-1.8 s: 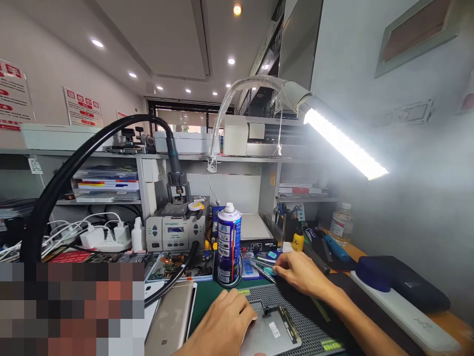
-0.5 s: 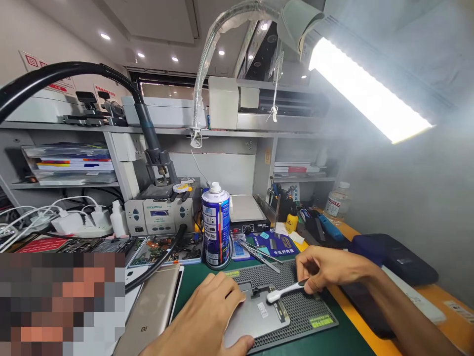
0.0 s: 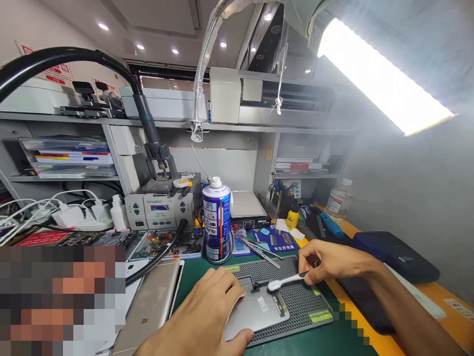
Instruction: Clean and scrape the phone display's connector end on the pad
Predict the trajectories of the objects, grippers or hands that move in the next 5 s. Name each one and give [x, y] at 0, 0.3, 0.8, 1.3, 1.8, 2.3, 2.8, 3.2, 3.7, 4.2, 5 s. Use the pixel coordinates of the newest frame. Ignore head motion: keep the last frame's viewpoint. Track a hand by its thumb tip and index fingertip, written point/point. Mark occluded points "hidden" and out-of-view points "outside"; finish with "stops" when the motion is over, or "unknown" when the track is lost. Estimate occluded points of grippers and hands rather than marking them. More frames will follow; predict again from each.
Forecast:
white toothbrush: [287, 280] [289, 282] [294, 291] [285, 279] [276, 279] [275, 282] [273, 275] stops
left hand: [244, 337]/[244, 309] [243, 339]/[245, 311] [244, 338]/[244, 311] [243, 338]/[248, 307] [256, 342]/[258, 301] [254, 344]/[254, 302] [258, 348]/[256, 295] [254, 345]/[258, 293] [254, 345]/[259, 295] stops
right hand: [305, 289]/[305, 281] [308, 291]/[306, 283] [312, 297]/[310, 287] [302, 285]/[301, 279] [293, 286]/[294, 281] [292, 289]/[292, 282] [289, 279]/[290, 277] [291, 280]/[291, 277] [292, 283]/[294, 279] stops

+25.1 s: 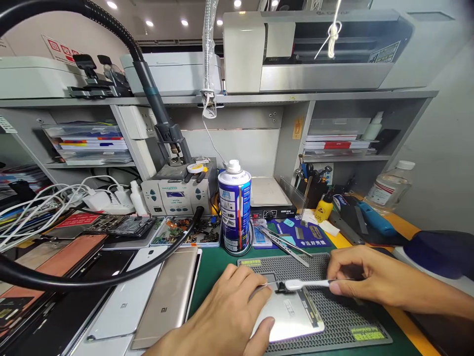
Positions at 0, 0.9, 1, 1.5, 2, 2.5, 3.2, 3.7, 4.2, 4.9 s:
white toothbrush: [309, 284] [302, 284] [307, 278] [303, 270] [300, 276] [300, 278] [307, 282] [304, 284] stops
left hand: [267, 318]/[277, 295] [268, 320]/[275, 298] [267, 318]/[276, 298] [275, 297]/[273, 306] [288, 295]/[279, 299] [276, 294]/[280, 294] [288, 297]/[279, 297] [291, 298]/[278, 299] [283, 300]/[279, 299] [288, 299]/[279, 301]
right hand: [330, 296]/[335, 292] [320, 289]/[325, 290] [324, 287]/[329, 287] [321, 282]/[328, 283] [318, 290]/[326, 288] [321, 294]/[327, 289] [327, 299]/[333, 291] [327, 301]/[332, 293] [324, 298]/[330, 290] [323, 298]/[329, 291]

